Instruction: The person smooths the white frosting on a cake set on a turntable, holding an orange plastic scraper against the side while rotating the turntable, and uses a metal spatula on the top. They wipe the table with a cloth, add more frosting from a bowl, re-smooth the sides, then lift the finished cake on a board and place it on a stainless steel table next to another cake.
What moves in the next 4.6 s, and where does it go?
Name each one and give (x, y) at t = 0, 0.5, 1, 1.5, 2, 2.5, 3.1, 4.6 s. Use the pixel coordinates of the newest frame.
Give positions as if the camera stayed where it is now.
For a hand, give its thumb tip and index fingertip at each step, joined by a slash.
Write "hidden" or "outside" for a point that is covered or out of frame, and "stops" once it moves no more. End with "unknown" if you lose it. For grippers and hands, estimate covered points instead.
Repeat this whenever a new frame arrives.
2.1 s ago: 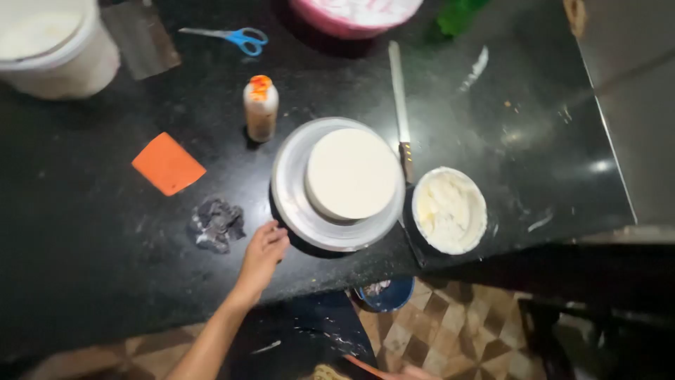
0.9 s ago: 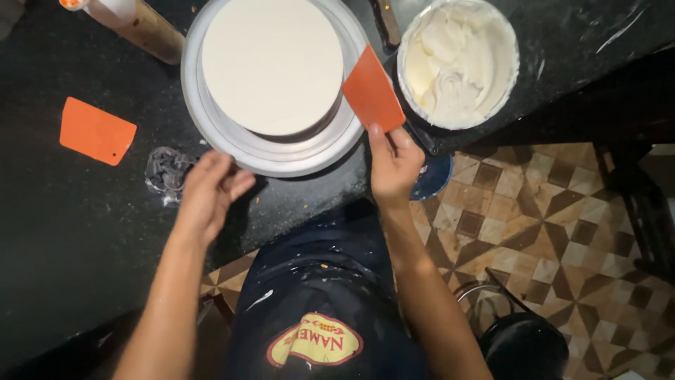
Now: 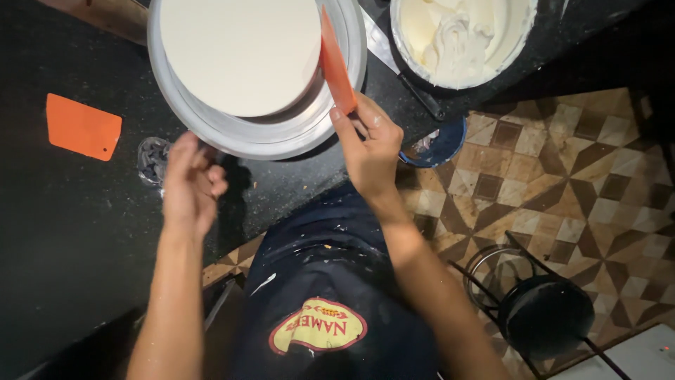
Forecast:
orange plastic scraper: (335, 63) (320, 75) (310, 77) (304, 88) (301, 90) (301, 97) (267, 200) outside
round metal cake turntable: (257, 55) (248, 53) (248, 54) (248, 58) (248, 60) (249, 62) (157, 50) (157, 50)
small white frosted cake: (241, 40) (222, 41) (216, 38) (211, 42) (207, 43) (210, 45) (234, 2) (234, 2)
left hand: (202, 144)/(207, 137) (199, 150)/(205, 140) (207, 155)/(209, 142) (207, 162)/(208, 147) (216, 174)/(224, 165) (212, 173)/(224, 164) (190, 215)/(200, 202) outside
right hand: (335, 112)/(340, 86) (321, 122)/(329, 95) (315, 128)/(323, 99) (310, 137)/(319, 104) (306, 142)/(314, 109) (305, 148)/(314, 116) (288, 235)/(279, 208) outside

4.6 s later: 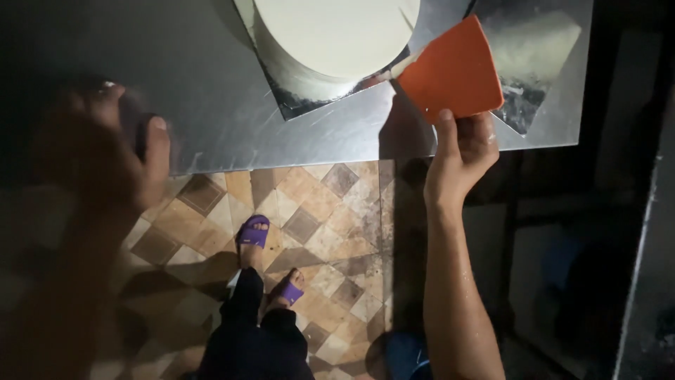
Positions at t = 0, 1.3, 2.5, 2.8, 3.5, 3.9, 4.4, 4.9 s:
orange plastic scraper: (451, 74) (443, 54) (436, 60) (436, 60) (429, 265) outside outside outside
left hand: (160, 126)/(116, 101) (161, 113)/(130, 86) (159, 128)/(129, 95) (162, 128)/(130, 97) (293, 165)/(284, 132) (427, 378)/(440, 362) outside outside
right hand: (448, 113)/(456, 101) (437, 97)/(445, 81) (432, 102)/(442, 85) (431, 102)/(443, 85) (408, 291)/(419, 278) outside outside outside

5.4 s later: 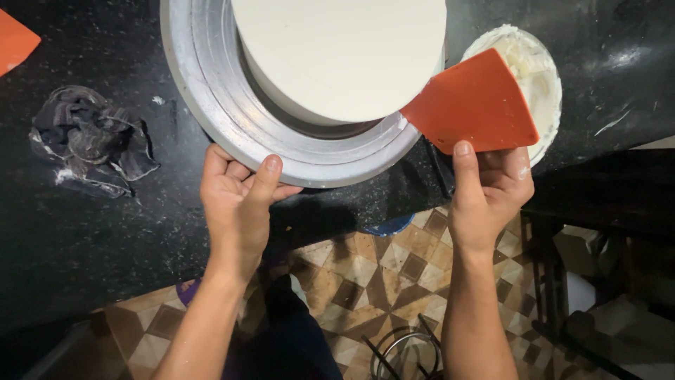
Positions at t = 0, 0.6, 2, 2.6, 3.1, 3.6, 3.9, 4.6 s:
orange plastic scraper: (472, 106) (495, 116) (657, 71) stops
round metal cake turntable: (302, 53) (296, 44) (291, 54) (314, 112) stops
small white frosted cake: (340, 38) (334, 26) (323, 21) (335, 99) stops
metal spatula with black handle: hidden hidden (383, 236) (457, 290) (451, 216) (444, 212) (434, 206) (429, 219)
left hand: (274, 155)/(256, 140) (272, 155)/(256, 142) (193, 115)/(197, 92) outside (424, 351)/(474, 310) (407, 334)/(454, 298) (388, 330)/(428, 297) (381, 336)/(421, 304)
right hand: (464, 142)/(488, 116) (478, 156)/(503, 131) (383, 280)/(387, 271) (450, 358)/(447, 330) (496, 321)/(498, 289) (495, 306)/(500, 283) (486, 304)/(493, 279) (479, 313)/(485, 284)

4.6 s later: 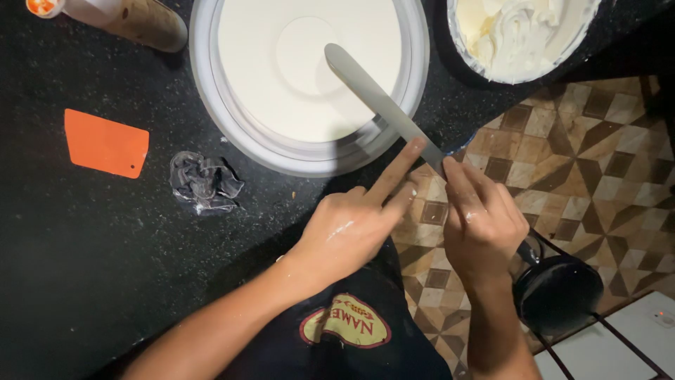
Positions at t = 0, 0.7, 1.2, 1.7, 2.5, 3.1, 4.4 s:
metal spatula with black handle: (401, 120) (391, 123) (381, 122) (366, 116) (370, 145) (477, 174) hidden
crumpled dark gray cloth: (205, 183) (205, 183) (205, 183) (205, 183) (205, 183) (158, 156) (123, 167)
left hand: (376, 213)/(400, 185) (374, 215)/(393, 187) (384, 220)/(394, 190) (376, 220)/(382, 188) (346, 256)/(347, 237) (233, 171)/(216, 141) (139, 182)/(143, 167)
right hand: (454, 184)/(450, 161) (446, 186)/(442, 161) (439, 185)/(435, 160) (427, 176)/(426, 157) (434, 198)/(435, 175) (459, 220)/(476, 202) (377, 249)/(365, 214)

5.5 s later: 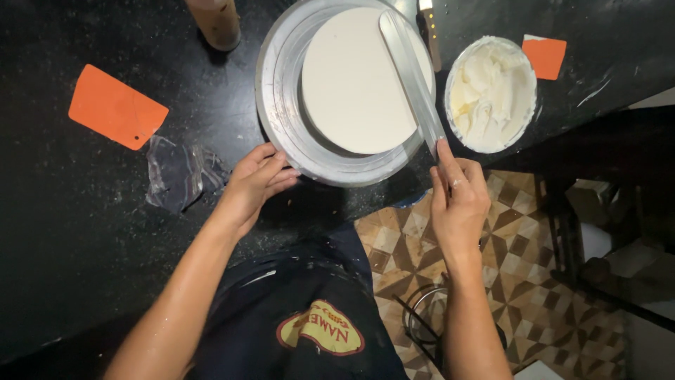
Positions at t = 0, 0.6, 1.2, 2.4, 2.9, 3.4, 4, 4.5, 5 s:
round metal cake turntable: (345, 92) (336, 87) (337, 91) (332, 85) (332, 85) (332, 85) (368, 84) (340, 83) (319, 59)
small white frosted cake: (365, 81) (358, 76) (357, 79) (353, 70) (353, 70) (353, 70) (380, 71) (353, 70) (334, 46)
metal spatula with black handle: (420, 106) (340, 126) (426, 93) (250, 161) (136, 186) (328, 227) (493, 156) (491, 143) (492, 161)
crumpled dark gray cloth: (181, 174) (181, 174) (181, 174) (169, 168) (180, 211) (165, 139) stops
left hand: (280, 153)/(289, 147) (279, 152)/(289, 146) (279, 152)/(287, 145) (246, 169)/(233, 146) (186, 226)/(173, 198) (229, 173)/(204, 150) (246, 142)/(254, 140) (235, 129)/(245, 132) (228, 85)/(241, 82)
right hand: (435, 171)/(441, 141) (378, 193)/(377, 166) (438, 165)/(445, 137) (316, 224)/(304, 196) (219, 233)/(207, 210) (366, 280)/(362, 262) (481, 199)/(485, 191) (475, 187)/(482, 175) (493, 196)/(486, 175)

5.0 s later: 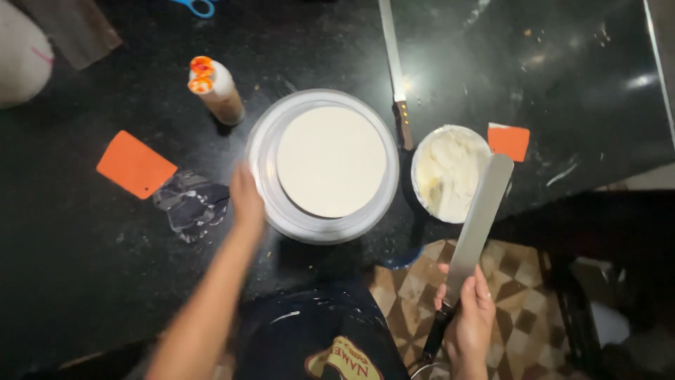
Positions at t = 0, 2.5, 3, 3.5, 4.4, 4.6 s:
round metal cake turntable: (322, 166) (329, 170) (329, 170) (329, 170) (338, 166) (344, 167)
small white frosted cake: (331, 161) (325, 185) (325, 185) (325, 185) (346, 158) (351, 159)
metal spatula with black handle: (470, 245) (386, 233) (384, 234) (405, 234) (431, 288) (452, 290)
right hand: (471, 278)/(467, 256) (399, 236)/(369, 241) (397, 237)/(366, 242) (425, 239)/(388, 234) (435, 294)/(421, 300) (450, 303)/(441, 302)

